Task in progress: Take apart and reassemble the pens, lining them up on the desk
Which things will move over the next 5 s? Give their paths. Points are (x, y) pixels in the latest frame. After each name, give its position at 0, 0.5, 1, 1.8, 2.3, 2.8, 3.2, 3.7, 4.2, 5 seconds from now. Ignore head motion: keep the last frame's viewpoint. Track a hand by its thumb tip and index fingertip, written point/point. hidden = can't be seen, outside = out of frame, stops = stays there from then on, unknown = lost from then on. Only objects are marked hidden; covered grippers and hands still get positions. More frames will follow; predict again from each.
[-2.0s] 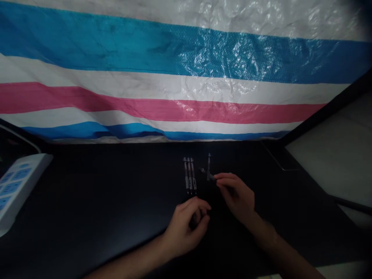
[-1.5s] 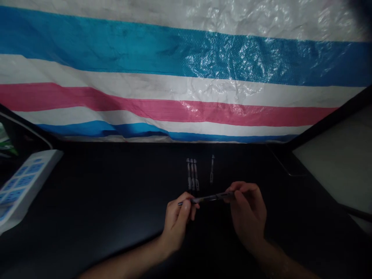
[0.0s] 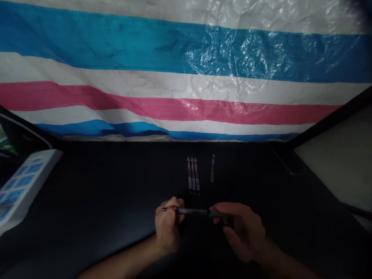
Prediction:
clear pen with black grip: (195, 212) (194, 210) (194, 207) (196, 206) (197, 203) (196, 206) (194, 211) (195, 210) (194, 208) (192, 207)
left hand: (172, 205)/(178, 222) (169, 206)/(176, 221) (170, 203)/(177, 218) (169, 201)/(177, 217) (168, 200)/(175, 214) (169, 204)/(178, 218) (169, 206)/(179, 220) (171, 202)/(179, 218) (169, 200)/(178, 215) (168, 199)/(176, 214)
right hand: (222, 222)/(216, 212) (225, 207)/(225, 231) (225, 211)/(222, 216) (230, 205)/(231, 206) (248, 205)/(250, 204) (225, 209)/(224, 208) (222, 208)/(224, 226) (217, 214)/(216, 207) (215, 215)/(209, 202) (210, 217)/(207, 215)

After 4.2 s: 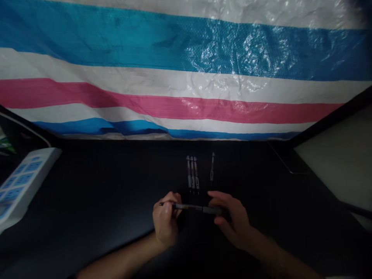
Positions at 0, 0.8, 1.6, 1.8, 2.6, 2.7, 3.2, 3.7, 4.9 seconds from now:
clear pen with black grip: (193, 208) (191, 208) (194, 192) (193, 192) (183, 189) (182, 189) (183, 187) (181, 184) (184, 177)
left hand: (168, 200)/(177, 214) (167, 199)/(175, 213) (193, 187)/(191, 177) (192, 186)/(190, 174) (187, 175)/(181, 163) (187, 176)/(180, 163) (187, 175)/(180, 162) (185, 173)/(178, 159) (183, 172)/(179, 160)
right hand: (214, 215)/(208, 202) (210, 216)/(206, 215) (205, 202)/(208, 213) (203, 202)/(205, 216) (205, 192)/(201, 204) (205, 192)/(201, 204) (204, 192)/(200, 203) stops

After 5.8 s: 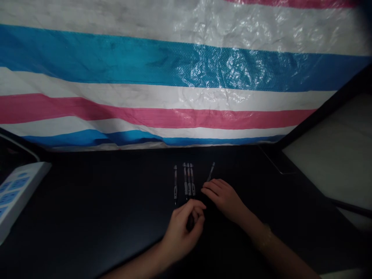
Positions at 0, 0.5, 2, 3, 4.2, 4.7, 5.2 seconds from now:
clear pen with black grip: (209, 177) (231, 212) (193, 236) (192, 237) (197, 235) (196, 232) (190, 224)
left hand: (202, 217)/(206, 212) (193, 203)/(196, 194) (172, 223)/(171, 235) (168, 227)/(167, 226) (171, 225)/(170, 224) (169, 227)/(169, 224) (164, 222)/(163, 220)
right hand: (208, 192)/(202, 192) (229, 206)/(235, 208) (210, 228)/(205, 231) (218, 218)/(213, 240) (218, 215)/(212, 227) (217, 218)/(213, 224) (229, 216)/(229, 219)

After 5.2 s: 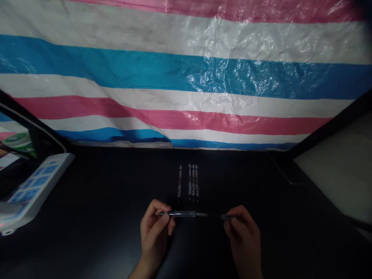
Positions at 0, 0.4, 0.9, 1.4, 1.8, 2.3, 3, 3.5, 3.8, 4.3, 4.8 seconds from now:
clear pen with black grip: (191, 214) (192, 213) (193, 215) (191, 216) (189, 216) (188, 216) (176, 202) (175, 190) stops
left hand: (168, 213)/(167, 212) (169, 212)/(168, 211) (172, 211)/(171, 211) (171, 211)/(170, 212) (169, 209)/(168, 210) (169, 209)/(169, 209) (172, 185)/(171, 170) (173, 175)/(166, 167) stops
right hand: (230, 216)/(230, 219) (229, 214)/(229, 219) (215, 218)/(211, 219) (213, 220)/(210, 221) (212, 218)/(206, 221) (206, 221)/(200, 225) (198, 226)/(191, 227) (198, 223)/(192, 225) stops

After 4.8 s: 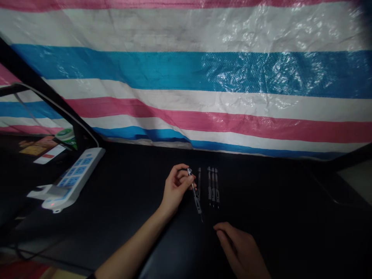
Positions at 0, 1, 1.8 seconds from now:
clear pen with black grip: (199, 186) (199, 186) (218, 188)
clear pen with black grip: (195, 195) (198, 186) (214, 188)
clear pen with black grip: (209, 187) (209, 187) (222, 188)
clear pen with black grip: (213, 188) (213, 188) (226, 189)
clear pen with black grip: (217, 188) (217, 188) (229, 190)
left hand: (195, 177)/(188, 168) (197, 181)/(195, 178) (210, 195)/(211, 185)
right hand: (220, 230)/(213, 235) (238, 204)/(232, 199) (238, 194)/(232, 191)

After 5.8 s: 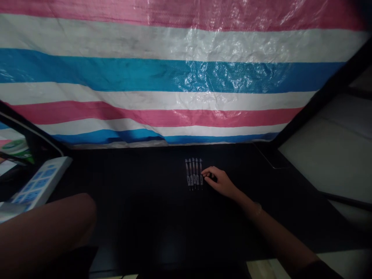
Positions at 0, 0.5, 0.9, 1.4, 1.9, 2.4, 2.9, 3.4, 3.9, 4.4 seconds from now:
clear pen with black grip: (188, 175) (188, 175) (188, 175) (188, 175) (188, 172) (190, 171) (191, 171) (187, 175) (194, 184) (193, 189)
right hand: (207, 177)/(202, 176) (207, 178)/(202, 176) (208, 174)/(204, 173) (214, 181)/(212, 166) (200, 189)/(197, 175) (202, 186)/(198, 173) (206, 180)/(201, 171) (203, 179)/(201, 179) (196, 190)/(195, 201) (190, 203)/(197, 204)

